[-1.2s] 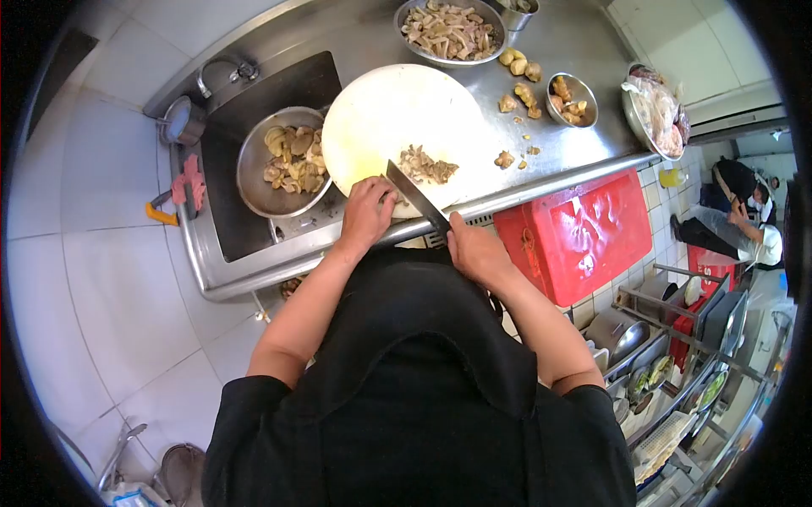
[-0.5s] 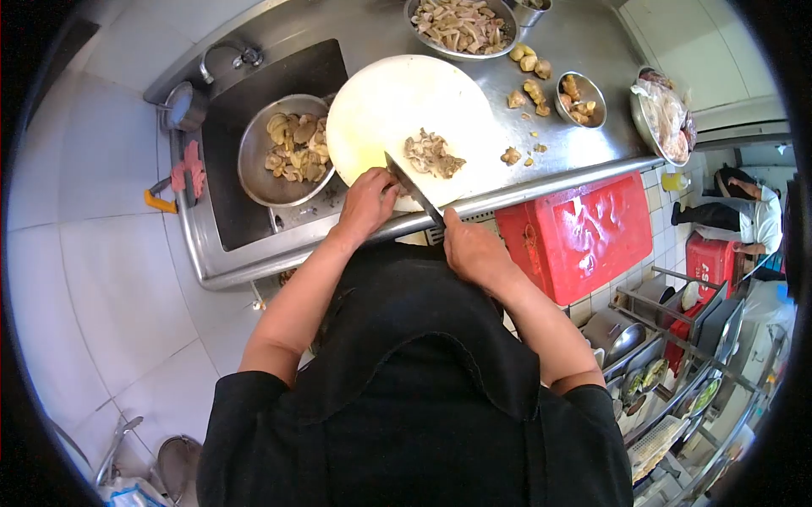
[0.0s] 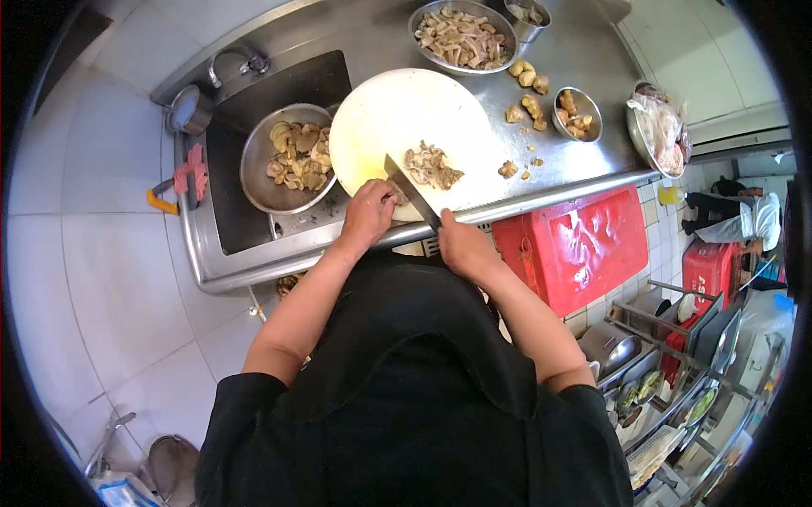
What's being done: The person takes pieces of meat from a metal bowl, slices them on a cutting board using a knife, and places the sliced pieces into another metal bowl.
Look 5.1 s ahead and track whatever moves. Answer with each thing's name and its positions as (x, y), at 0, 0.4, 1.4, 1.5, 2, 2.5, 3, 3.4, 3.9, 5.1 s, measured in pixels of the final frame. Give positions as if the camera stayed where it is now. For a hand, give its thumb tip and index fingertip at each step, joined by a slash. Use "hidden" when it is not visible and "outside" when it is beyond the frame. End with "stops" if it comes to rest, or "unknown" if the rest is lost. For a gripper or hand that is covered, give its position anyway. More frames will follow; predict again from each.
steel cleaver: (412, 193) (416, 201) (409, 181) (408, 193) (406, 200) (421, 195) (405, 208) (390, 194) (421, 183) (465, 189)
piece of cooked meat: (396, 194) (394, 196) (392, 192) (391, 195) (390, 197) (390, 199) (386, 202) (385, 201) (392, 177) hidden
left hand: (392, 197)/(390, 189) (393, 199)/(390, 191) (388, 197)/(384, 188) (385, 197)/(381, 190) (387, 197)/(385, 190) (386, 198)/(385, 193) (381, 199)/(380, 192) (383, 201)/(380, 195) (387, 186)/(383, 181) (455, 170)/(431, 138)
right hand: (446, 228)/(447, 221) (451, 240)/(456, 234) (439, 218)/(446, 212) (441, 232)/(449, 226) (437, 234)/(445, 228) (449, 233)/(456, 226) (440, 239)/(446, 233) (421, 224)/(429, 217) (450, 219)/(455, 215) (473, 216)/(471, 213)

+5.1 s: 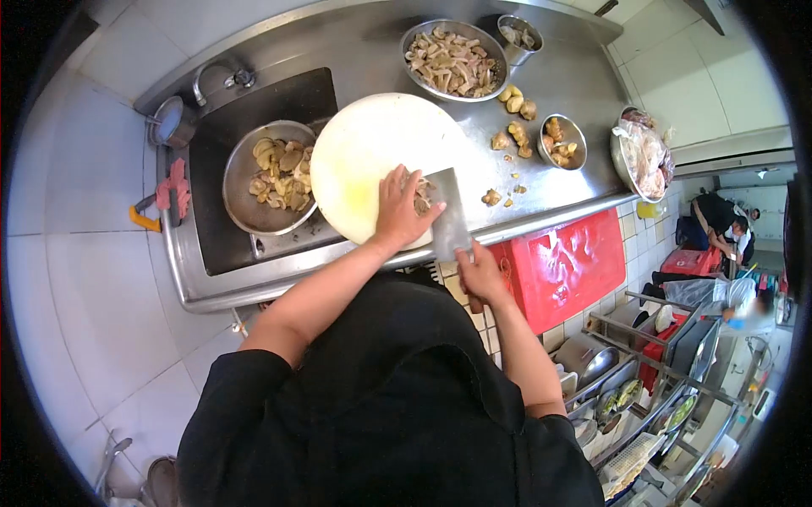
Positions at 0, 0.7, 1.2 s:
steel cleaver: (449, 219) (501, 123) (454, 233)
small pile of meat slices: (424, 195) (451, 49) hidden
left hand: (441, 202)/(418, 169) (461, 34)/(455, 28) (257, 97)/(261, 94)
right hand: (457, 247)/(455, 243) (498, 152)/(499, 153) (469, 268)/(473, 268)

